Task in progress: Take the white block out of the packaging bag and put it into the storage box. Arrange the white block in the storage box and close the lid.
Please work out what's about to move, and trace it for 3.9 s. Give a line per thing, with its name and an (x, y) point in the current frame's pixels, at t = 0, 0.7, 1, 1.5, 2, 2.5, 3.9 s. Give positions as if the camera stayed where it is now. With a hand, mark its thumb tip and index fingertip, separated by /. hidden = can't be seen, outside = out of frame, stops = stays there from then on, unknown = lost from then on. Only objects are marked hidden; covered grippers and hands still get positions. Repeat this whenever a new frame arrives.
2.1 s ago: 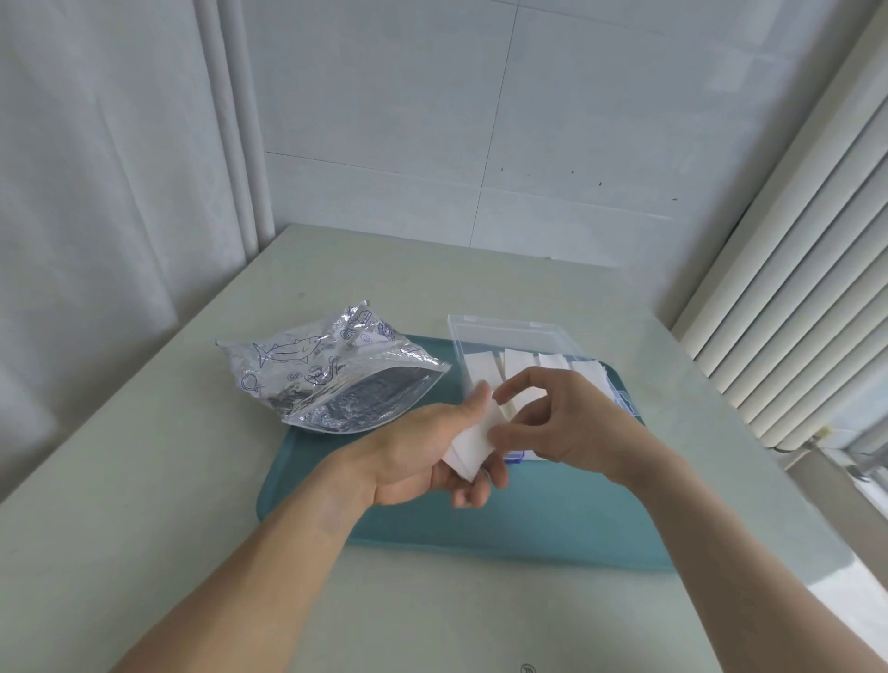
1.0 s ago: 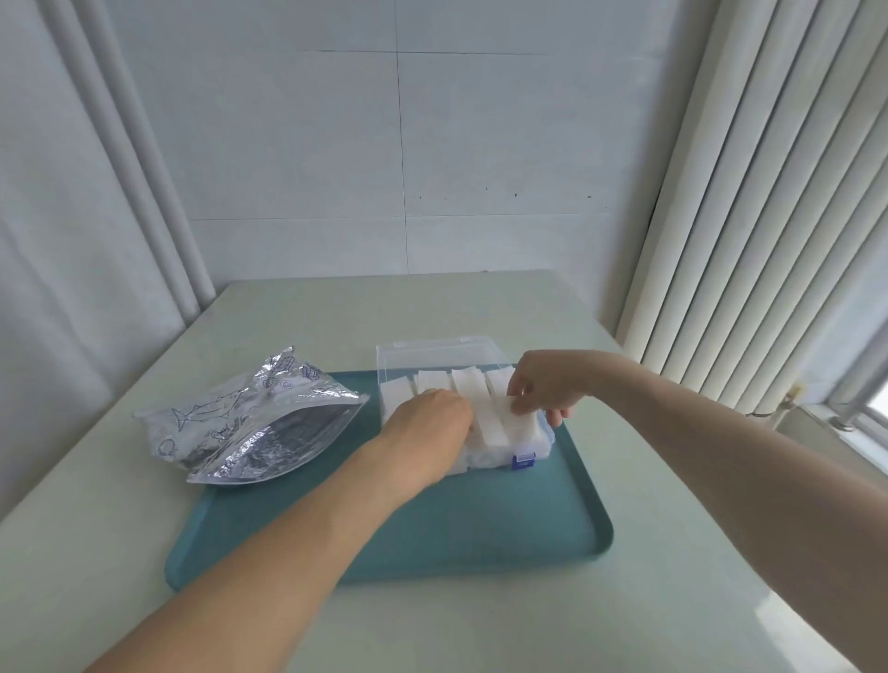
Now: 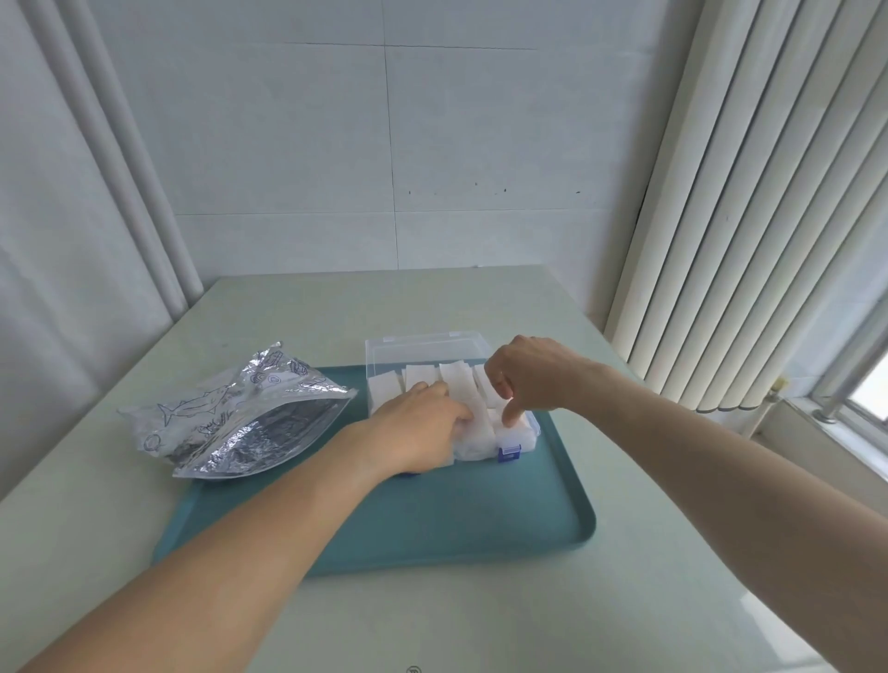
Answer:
silver foil packaging bag: (239, 416) (239, 416) (217, 410) (223, 345) (270, 352) (272, 322) (368, 327)
white block: (509, 422) (466, 428) stops
left hand: (450, 425)/(475, 413) (288, 411)/(264, 359) (200, 388)/(200, 402) (134, 304)/(156, 316) (175, 274)/(175, 281) (229, 319)/(232, 332) (398, 376)/(403, 376)
right hand: (503, 422)/(508, 395) (428, 380)/(425, 359) (308, 436)/(291, 372) (304, 323)/(320, 322) (326, 274)/(347, 287) (439, 314)/(468, 307) (501, 341)/(505, 335)

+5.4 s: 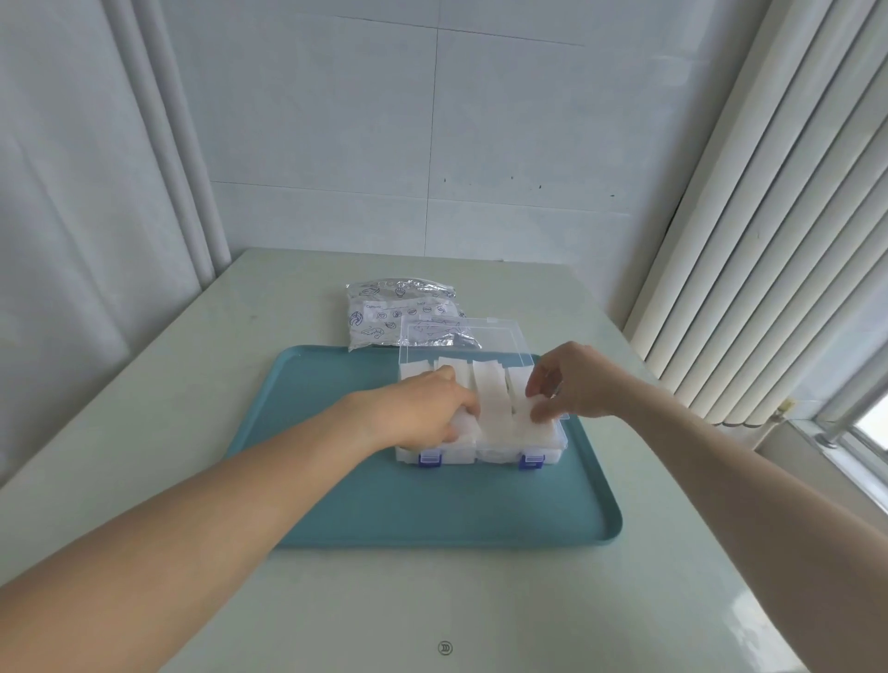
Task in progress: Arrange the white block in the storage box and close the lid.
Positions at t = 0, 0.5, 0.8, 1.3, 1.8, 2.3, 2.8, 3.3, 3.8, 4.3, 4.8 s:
left hand: (454, 428)/(479, 408) (465, 426)/(482, 395) (460, 411)/(483, 382) (466, 416)/(477, 397) (460, 422)/(470, 421) (450, 382)/(445, 358) (470, 409)/(475, 384) (467, 427)/(457, 391) (454, 434)/(448, 395) (463, 395)/(459, 394) (400, 350)/(402, 351)
right hand: (535, 421)/(533, 402) (524, 416)/(520, 393) (523, 403)/(526, 412) (534, 421)/(540, 412) (533, 397)/(561, 412) (526, 432)/(519, 403) (522, 432)/(519, 420) (462, 421)/(464, 388) (465, 418)/(472, 401) (549, 431)/(549, 406) (531, 437)/(517, 417)

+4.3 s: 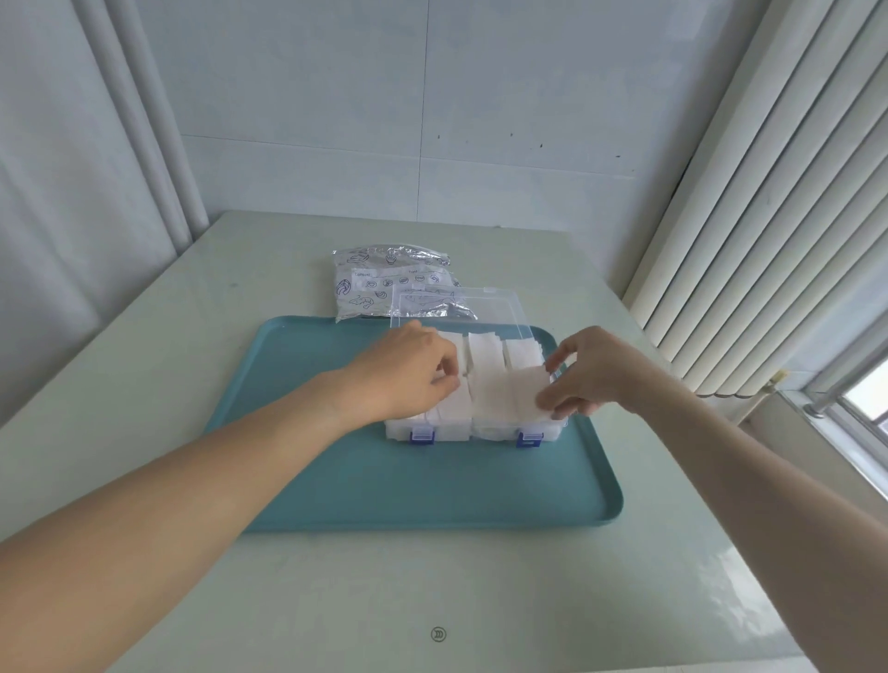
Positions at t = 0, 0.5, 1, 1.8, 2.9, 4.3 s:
clear storage box with hinged lid: (472, 387) (472, 387) (467, 390) (465, 391) (457, 411) (463, 399)
left hand: (458, 370)/(454, 369) (391, 321)/(393, 323) (390, 327)/(388, 341) (383, 343)/(398, 320) (366, 411)/(379, 413) (405, 374)/(398, 373)
right hand: (549, 407)/(549, 381) (529, 413)/(515, 392) (524, 384)/(525, 385) (557, 296)/(532, 314) (536, 415)/(533, 404) (525, 389)/(523, 386)

